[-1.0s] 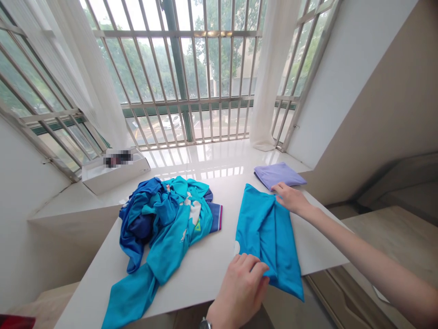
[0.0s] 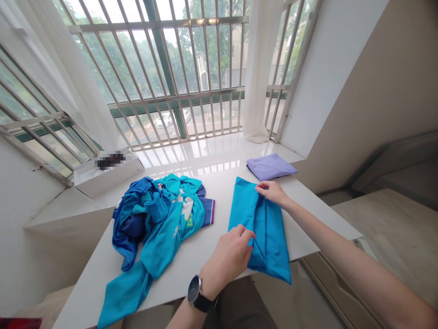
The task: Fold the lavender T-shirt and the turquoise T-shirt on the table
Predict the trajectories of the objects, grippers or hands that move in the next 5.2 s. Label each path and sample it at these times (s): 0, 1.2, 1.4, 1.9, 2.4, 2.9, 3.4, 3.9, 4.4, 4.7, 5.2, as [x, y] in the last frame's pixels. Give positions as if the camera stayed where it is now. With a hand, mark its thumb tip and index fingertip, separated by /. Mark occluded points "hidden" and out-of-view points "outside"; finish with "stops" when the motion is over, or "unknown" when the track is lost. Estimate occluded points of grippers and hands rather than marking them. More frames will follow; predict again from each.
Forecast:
left hand: [251, 247]/[258, 241] [272, 264]/[260, 259] [263, 250]/[251, 252] [257, 250]/[255, 257] [262, 252]/[260, 258] [271, 260]/[264, 262] [267, 274]/[266, 265] [271, 270]/[264, 263] [247, 249]/[249, 255] [241, 249]/[242, 257] [226, 253]/[227, 258]
right hand: [256, 188]/[256, 190] [255, 189]/[256, 184] [254, 188]/[255, 185] [254, 190]/[254, 190] [257, 187]/[256, 187] [260, 188]/[259, 187] [272, 197]/[260, 194] [265, 194]/[258, 196] [254, 185]/[251, 187] [242, 186]/[241, 186] [234, 186]/[234, 179]

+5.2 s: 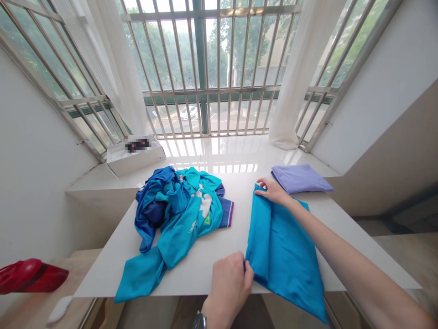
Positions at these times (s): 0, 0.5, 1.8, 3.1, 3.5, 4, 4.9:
turquoise T-shirt with white lettering: [283, 245] [284, 244] [275, 244] [323, 302] [268, 247] [262, 236] [261, 239]
left hand: [243, 262]/[244, 268] [278, 271]/[267, 253] [231, 280]/[250, 262] [257, 263]/[260, 254] [246, 183]/[243, 186] [235, 186]/[235, 180] [270, 196]/[268, 190]
right hand: [256, 192]/[257, 184] [260, 193]/[268, 191] [289, 233]/[284, 228] [415, 310]/[371, 276] [286, 188]/[284, 193] [281, 194]/[281, 191] [295, 254]/[295, 249]

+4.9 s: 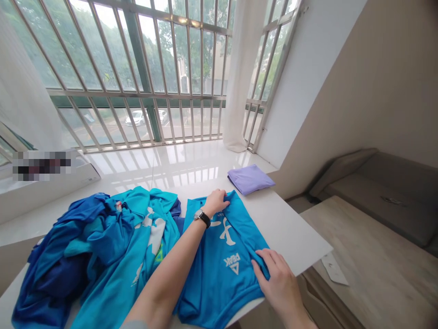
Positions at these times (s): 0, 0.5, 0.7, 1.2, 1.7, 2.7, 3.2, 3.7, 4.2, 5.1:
turquoise T-shirt with white lettering: [224, 254] [226, 254] [225, 253] [220, 253] [223, 250] [221, 251] [220, 251] [223, 248] [231, 251] [233, 250]
left hand: [228, 203]/[226, 197] [230, 195]/[227, 197] [228, 192]/[226, 195] [215, 197]/[217, 190] [205, 206]/[200, 200] [194, 206]/[199, 203] [185, 206]/[194, 203] [185, 199]/[193, 198] [206, 199]/[209, 197] [210, 197]/[210, 198]
right hand: [255, 261]/[255, 254] [266, 254]/[264, 250] [264, 258]/[260, 251] [242, 275]/[239, 267] [214, 287]/[208, 288] [188, 286]/[182, 270] [142, 309]/[167, 284] [182, 277]/[181, 284] [236, 261]/[241, 275] [236, 263]/[245, 281]

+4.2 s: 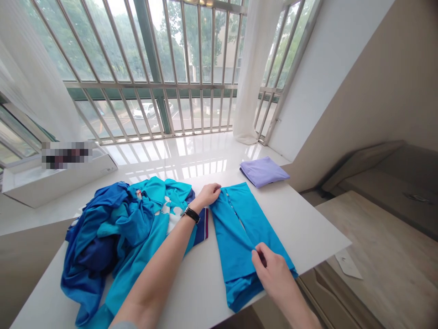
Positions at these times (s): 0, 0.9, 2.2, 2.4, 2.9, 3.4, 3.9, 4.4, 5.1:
turquoise T-shirt with white lettering: [246, 239] [249, 239] [247, 239] [247, 239] [245, 241] [248, 241] [228, 237] [236, 225] [236, 229]
left hand: [220, 190]/[223, 188] [223, 187]/[223, 189] [232, 187]/[230, 187] [231, 187]/[229, 186] [231, 187]/[229, 184] [229, 203]/[226, 196] [227, 226]/[222, 207] [242, 238]/[236, 216] [245, 249]/[245, 241]
right hand: [253, 248]/[257, 261] [252, 250]/[262, 267] [264, 266]/[266, 270] [262, 262]/[265, 273] [263, 258]/[258, 266] [273, 243]/[271, 236] [242, 231]/[245, 232] [228, 187]/[229, 187] [235, 187]/[235, 186]

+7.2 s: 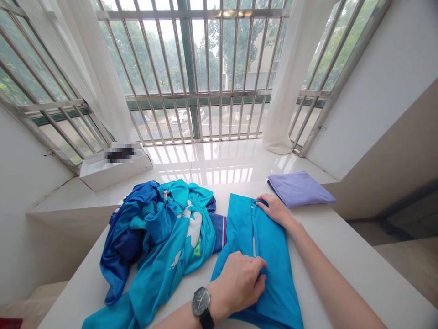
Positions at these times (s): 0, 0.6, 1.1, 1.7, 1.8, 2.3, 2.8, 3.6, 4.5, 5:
left hand: [263, 278]/[267, 271] [261, 327]/[270, 279] [251, 309]/[257, 285] [252, 303]/[243, 288] [252, 301]/[243, 289] [250, 300]/[242, 293] [250, 301]/[242, 296] [252, 301]/[241, 301] [250, 300]/[243, 297] [252, 306]/[243, 299]
right hand: [257, 202]/[256, 202] [253, 201]/[251, 200] [248, 201]/[248, 200] [243, 201]/[246, 197] [243, 201]/[246, 199] [247, 200]/[246, 201] stops

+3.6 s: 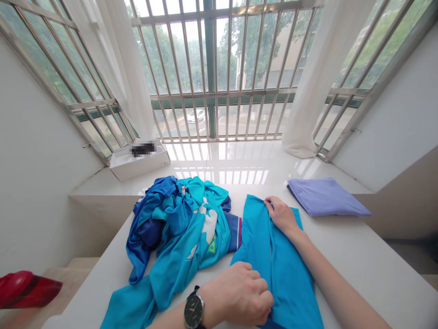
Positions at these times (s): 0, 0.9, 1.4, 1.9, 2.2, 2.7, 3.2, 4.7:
turquoise T-shirt with white lettering: [276, 258] [276, 257] [277, 257] [276, 255] [276, 256] [276, 256] [275, 257] [277, 267]
left hand: [268, 307]/[257, 305] [267, 306]/[259, 302] [268, 313]/[259, 304] [281, 323]/[269, 302] [280, 320]/[268, 303] outside/[275, 305] [282, 325]/[268, 311] [280, 328]/[270, 315]

